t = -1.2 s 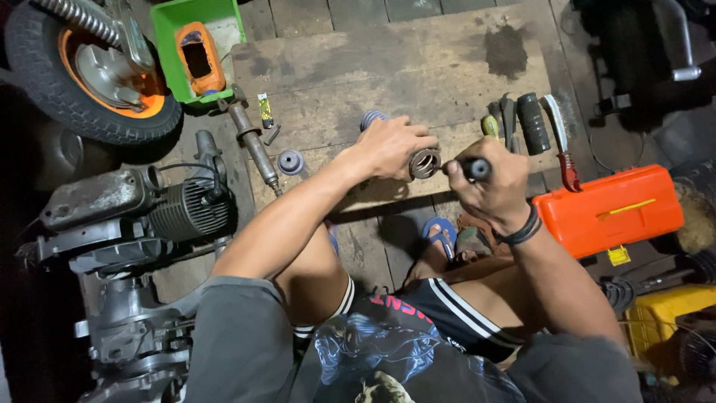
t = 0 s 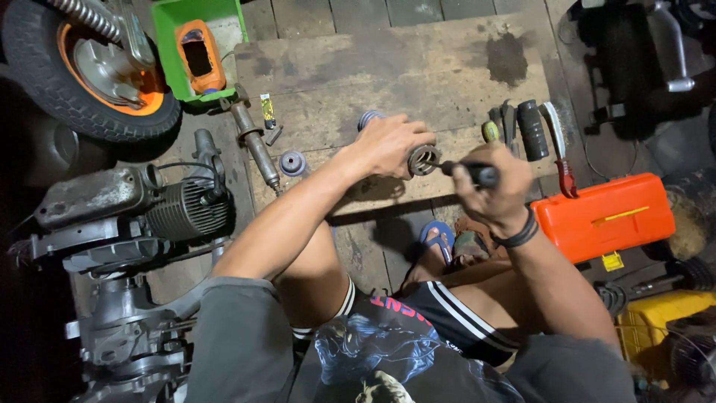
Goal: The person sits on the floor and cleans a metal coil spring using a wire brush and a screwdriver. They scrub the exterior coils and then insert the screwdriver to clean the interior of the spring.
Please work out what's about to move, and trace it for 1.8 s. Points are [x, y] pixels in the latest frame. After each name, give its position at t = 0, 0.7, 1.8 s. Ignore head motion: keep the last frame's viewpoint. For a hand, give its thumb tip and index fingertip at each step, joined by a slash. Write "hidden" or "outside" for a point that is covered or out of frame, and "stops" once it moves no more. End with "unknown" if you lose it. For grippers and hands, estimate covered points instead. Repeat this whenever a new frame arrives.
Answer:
black-handled screwdriver: [461, 170] [482, 157] [486, 179]
left hand: [407, 175]/[430, 145] [418, 156]/[420, 116] [419, 187]/[441, 149]
right hand: [463, 167]/[466, 164] [496, 155]/[500, 149] [499, 179]/[502, 174]

